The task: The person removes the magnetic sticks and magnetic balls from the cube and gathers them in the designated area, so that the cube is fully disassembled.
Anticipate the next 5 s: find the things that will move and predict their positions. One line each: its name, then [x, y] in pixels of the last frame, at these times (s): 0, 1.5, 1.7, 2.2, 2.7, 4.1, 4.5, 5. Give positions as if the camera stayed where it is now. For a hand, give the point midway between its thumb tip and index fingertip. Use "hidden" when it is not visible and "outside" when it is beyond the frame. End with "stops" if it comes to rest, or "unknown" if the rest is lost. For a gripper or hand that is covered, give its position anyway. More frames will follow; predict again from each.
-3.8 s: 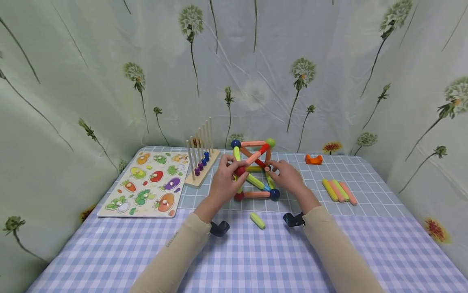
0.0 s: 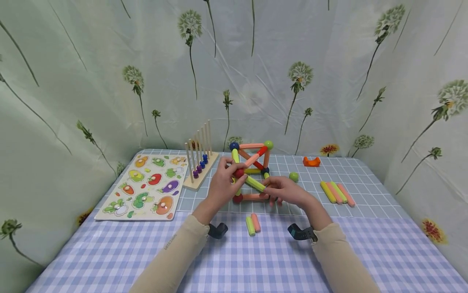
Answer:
long lime magnetic stick: [255, 184] [322, 184] [323, 189] [322, 190] hidden [325, 192] stops
long pink magnetic stick: [252, 160] [252, 160] [252, 160] [252, 160] [252, 160] [251, 161] [252, 167] [252, 175]
right hand: [259, 190] [318, 173] [319, 180] [319, 186] [315, 180] [253, 157] [254, 164] [257, 176]

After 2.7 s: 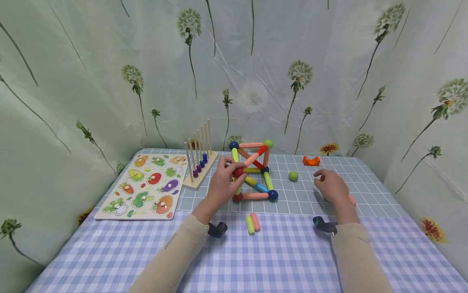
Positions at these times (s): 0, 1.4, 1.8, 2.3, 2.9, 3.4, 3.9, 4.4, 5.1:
long pink magnetic stick: [251, 160] [250, 160] [251, 166] [252, 174] [259, 192] [293, 182] [311, 189] [319, 187] [318, 188]
right hand: [315, 179] [253, 156] [253, 163] [256, 175] [261, 184] [289, 169] [309, 176] [314, 179] [313, 181]

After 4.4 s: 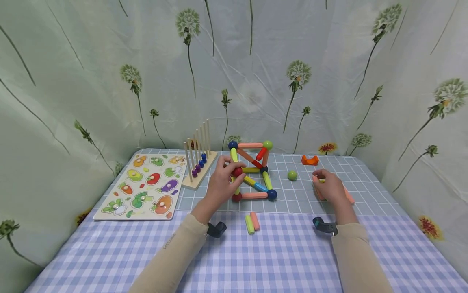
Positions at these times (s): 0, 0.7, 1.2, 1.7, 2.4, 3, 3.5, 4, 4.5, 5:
short red magnetic stick: [261, 154] [261, 154] [261, 154] [262, 153] [266, 155] [270, 155] [272, 154] [274, 155] [271, 186] [263, 217]
right hand: [313, 178] [312, 180] [283, 166] [261, 156] [266, 153] [268, 152] [269, 153] [270, 155] [266, 183] [257, 213]

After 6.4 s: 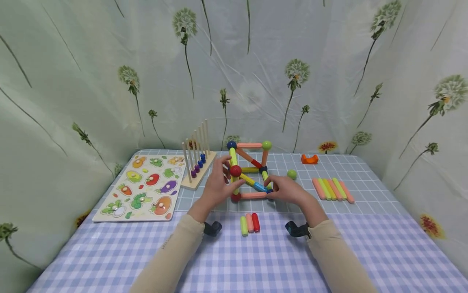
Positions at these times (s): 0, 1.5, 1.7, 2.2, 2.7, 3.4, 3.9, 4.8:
red magnetic ball: [235, 171] [254, 170] [255, 170] [268, 169] [271, 165] [269, 162] [273, 163] [278, 158]
long lime magnetic stick: [235, 184] [252, 185] [252, 185] [264, 183] [267, 179] stops
long lime magnetic stick: hidden [241, 173] [241, 173] [251, 177] [254, 175] stops
long lime magnetic stick: [233, 156] [239, 161] [239, 161] [247, 166] [251, 166] stops
left hand: [236, 170] [220, 181] [220, 177] [226, 186] [228, 186] [241, 166] stops
right hand: [264, 193] [262, 186] [258, 189] [257, 193] [263, 187] [264, 162] [266, 165] [272, 158]

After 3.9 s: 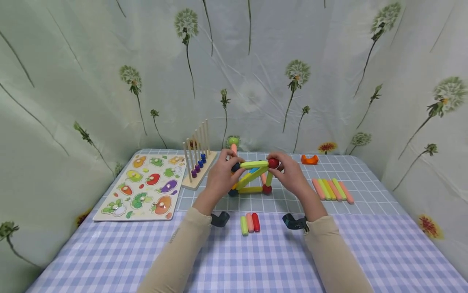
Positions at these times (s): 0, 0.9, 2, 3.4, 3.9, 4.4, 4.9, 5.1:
red magnetic ball: [273, 163] [278, 158] [299, 169] hidden hidden [298, 171] stops
long lime magnetic stick: [269, 178] [269, 178] [269, 178] [276, 177] [282, 182] [283, 186] [301, 189] [310, 190]
right hand: [267, 165] [273, 158] [298, 170] [278, 173] [283, 179] [284, 183] [300, 183] [306, 183]

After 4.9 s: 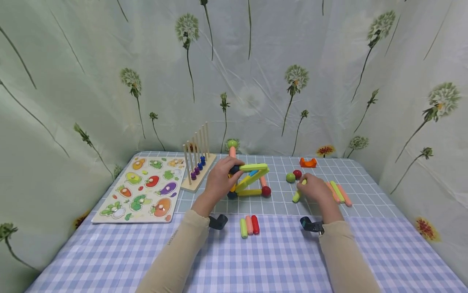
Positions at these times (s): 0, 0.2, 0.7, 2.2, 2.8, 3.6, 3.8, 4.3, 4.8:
long lime magnetic stick: [300, 191] [308, 192] [312, 192] stops
long lime magnetic stick: [257, 176] [257, 176] [257, 176] [259, 177] [272, 179] [304, 190] [308, 192] stops
right hand: [299, 186] [305, 185] [308, 187] [264, 177] [273, 172] [301, 180] [302, 181] [304, 183] [274, 165]

